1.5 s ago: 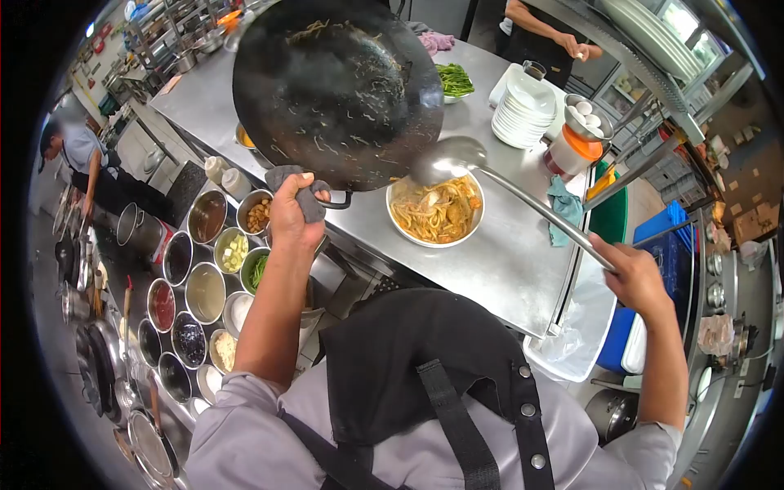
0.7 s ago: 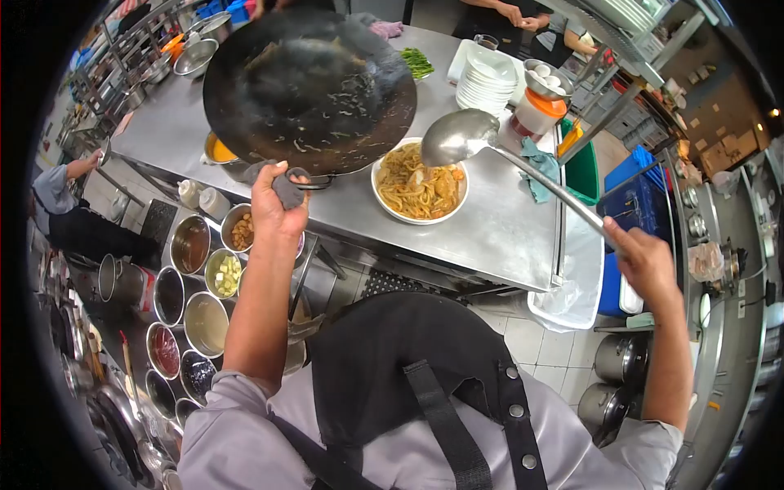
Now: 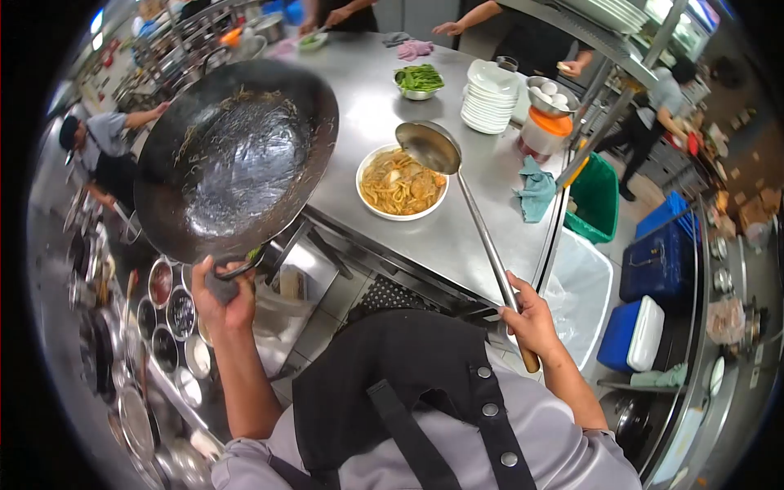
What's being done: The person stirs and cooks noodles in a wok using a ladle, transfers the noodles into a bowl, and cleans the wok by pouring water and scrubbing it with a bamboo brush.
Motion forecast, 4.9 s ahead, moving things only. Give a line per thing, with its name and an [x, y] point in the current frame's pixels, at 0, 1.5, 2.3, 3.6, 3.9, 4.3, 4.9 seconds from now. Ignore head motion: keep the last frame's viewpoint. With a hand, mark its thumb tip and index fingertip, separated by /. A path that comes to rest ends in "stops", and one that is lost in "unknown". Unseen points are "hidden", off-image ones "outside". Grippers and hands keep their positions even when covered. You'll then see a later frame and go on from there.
large black wok: [238, 162] outside outside outside stops
long steel ladle with wooden grip: [472, 214] [158, 429] [123, 411] [203, 385] [238, 373] [238, 373] [210, 380]
dark grey cloth: [222, 284] outside [305, 487] outside [259, 489] [241, 481] outside
left hand: [208, 255]/[217, 246] outside [334, 477]/[341, 480] [278, 475]/outside [276, 474]/outside [273, 472]/outside outside
right hand: [500, 308]/[505, 273] [216, 411]/[196, 409] [133, 405]/[131, 406] [256, 354]/[226, 360] [266, 346]/[267, 351] [280, 384]/[280, 384] [259, 341]/[248, 339]

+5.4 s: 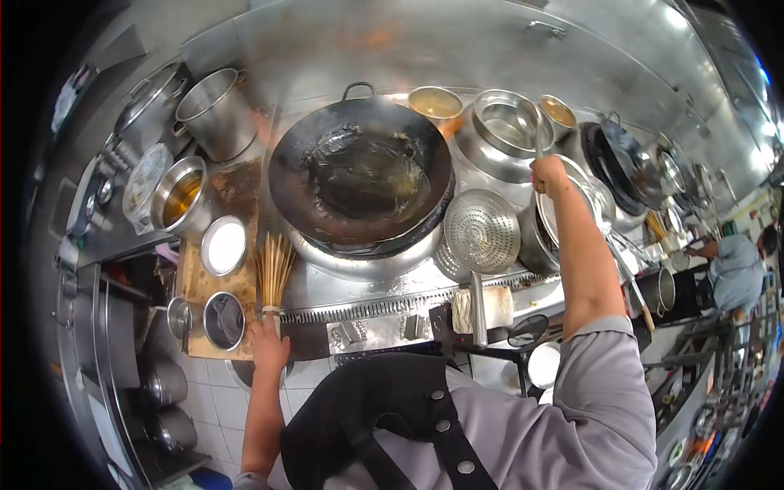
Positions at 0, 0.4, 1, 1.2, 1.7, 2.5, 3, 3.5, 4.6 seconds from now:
long steel ladle with wooden grip: [539, 137] [531, 143] [464, 182] [483, 120] [558, 64] [487, 294] stops
bamboo wok brush: [272, 282] [266, 286] [397, 172] [354, 179] [353, 208] [404, 169] [383, 134] [408, 147] [408, 157]
left hand: [283, 336]/[266, 308] [265, 329]/[259, 302] [362, 207]/[362, 181] [330, 209]/[331, 187] [329, 234]/[330, 220] [397, 187]/[396, 173] [386, 170]/[387, 157] [402, 169]/[395, 158] [396, 213]/[393, 186]
right hand: [531, 162]/[533, 163] [557, 145]/[557, 149] [509, 226]/[498, 209] [525, 186]/[521, 151] [589, 96]/[583, 85] [483, 381]/[490, 362] [505, 368]/[515, 347] [510, 359]/[515, 340] [429, 178]/[403, 177]

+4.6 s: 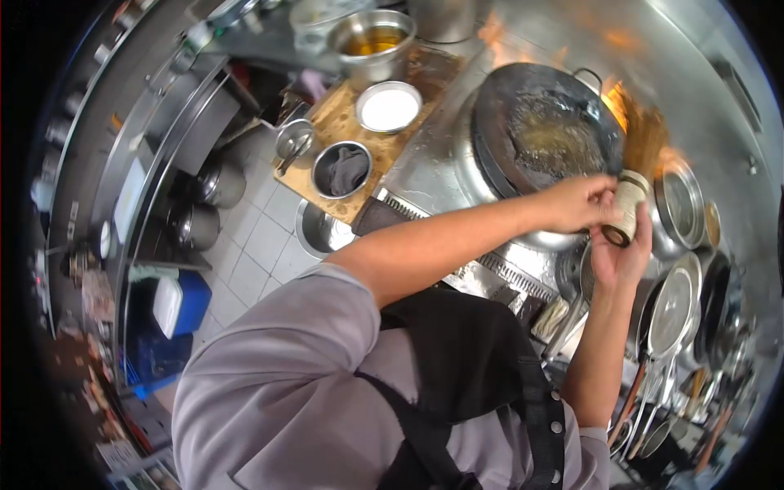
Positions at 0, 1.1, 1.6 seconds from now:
dark grey cloth: [344, 170] [326, 197] [326, 215]
bamboo wok brush: [636, 171] [571, 97] [534, 98]
left hand: [613, 209]/[617, 184] [315, 181]/[347, 180] [326, 208]/[346, 208]
right hand: [652, 206]/[629, 185] [550, 117]/[554, 119] [544, 113]/[548, 117]

